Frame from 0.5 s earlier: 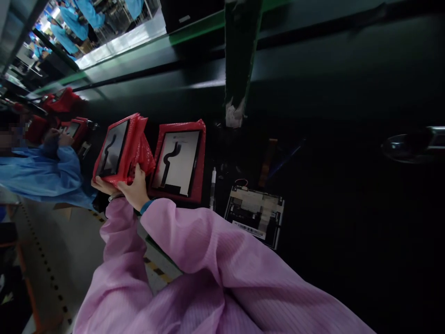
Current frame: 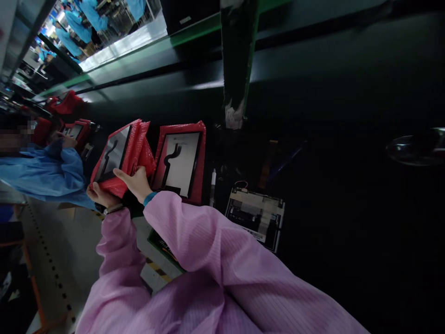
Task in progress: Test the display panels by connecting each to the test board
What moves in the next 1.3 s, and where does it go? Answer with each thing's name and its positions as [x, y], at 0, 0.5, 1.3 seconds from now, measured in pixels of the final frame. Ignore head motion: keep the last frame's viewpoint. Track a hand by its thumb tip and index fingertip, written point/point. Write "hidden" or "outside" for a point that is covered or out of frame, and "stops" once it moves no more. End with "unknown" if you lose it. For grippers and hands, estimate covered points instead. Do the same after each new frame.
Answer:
left hand: [93, 181]/[92, 180] [103, 183]/[107, 184] [98, 185]/[105, 182]

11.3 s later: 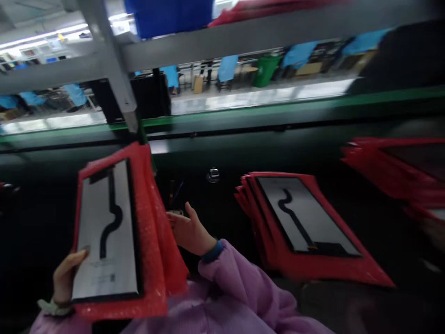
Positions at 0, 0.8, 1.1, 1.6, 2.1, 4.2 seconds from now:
stack of silver-backed panels in red sleeves: [115, 232] [292, 205] [329, 203] [311, 192] [310, 198] [301, 209]
left hand: [87, 261]/[86, 256] [227, 160]/[236, 168] [268, 173]/[279, 181] [284, 163]/[282, 160] [298, 160]/[294, 151] [184, 244]/[184, 242]
right hand: [187, 200]/[162, 218] [375, 227]/[340, 212] [367, 233]/[356, 230] [400, 289]/[326, 241] [302, 245]/[291, 238] [239, 247]/[242, 252]

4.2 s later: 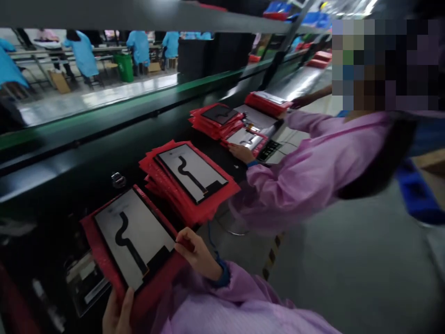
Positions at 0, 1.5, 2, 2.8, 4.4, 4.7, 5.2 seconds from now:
single display panel on red sleeve: [133, 239] [136, 221] [136, 223] [130, 223] stops
blue pen: hidden hidden [90, 228] [90, 228] [117, 238] [172, 251] [172, 257]
left hand: [129, 291]/[130, 286] [139, 262]/[134, 252] [121, 292]/[115, 279] [71, 323]/[56, 318] [123, 246]/[129, 240] [148, 254]/[150, 261] [150, 259]/[149, 269]
right hand: [173, 244]/[178, 244] [176, 219]/[178, 207] [161, 250]/[162, 218] [156, 231]/[158, 211] [155, 242]/[152, 221] [141, 252]/[157, 257] [144, 262]/[159, 263]

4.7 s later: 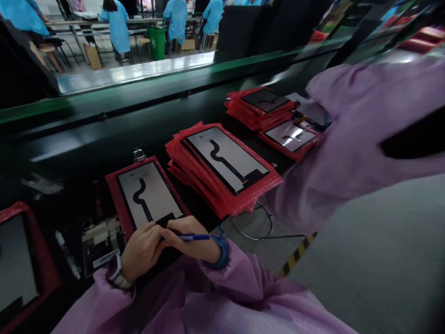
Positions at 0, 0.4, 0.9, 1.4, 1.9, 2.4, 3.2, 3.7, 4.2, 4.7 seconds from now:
blue pen: [191, 238] [191, 244] [193, 249] [200, 257] [200, 237] [179, 205] [183, 213] [181, 206] [173, 211] [173, 212]
left hand: [167, 235]/[167, 243] [168, 241]/[165, 250] [173, 248]/[163, 256] [177, 258]/[164, 261] [171, 248]/[172, 246] [122, 215]/[132, 209] [132, 212]/[138, 205] [147, 219]/[156, 215] [150, 222]/[154, 213] [151, 223]/[151, 211]
right hand: [160, 232]/[175, 240] [162, 243]/[178, 247] [166, 253]/[179, 254] [166, 260]/[175, 261] [160, 247]/[168, 251] [160, 208]/[163, 203] [158, 215]/[173, 221] [162, 205]/[171, 209] [152, 222]/[160, 216] [156, 226]/[160, 221]

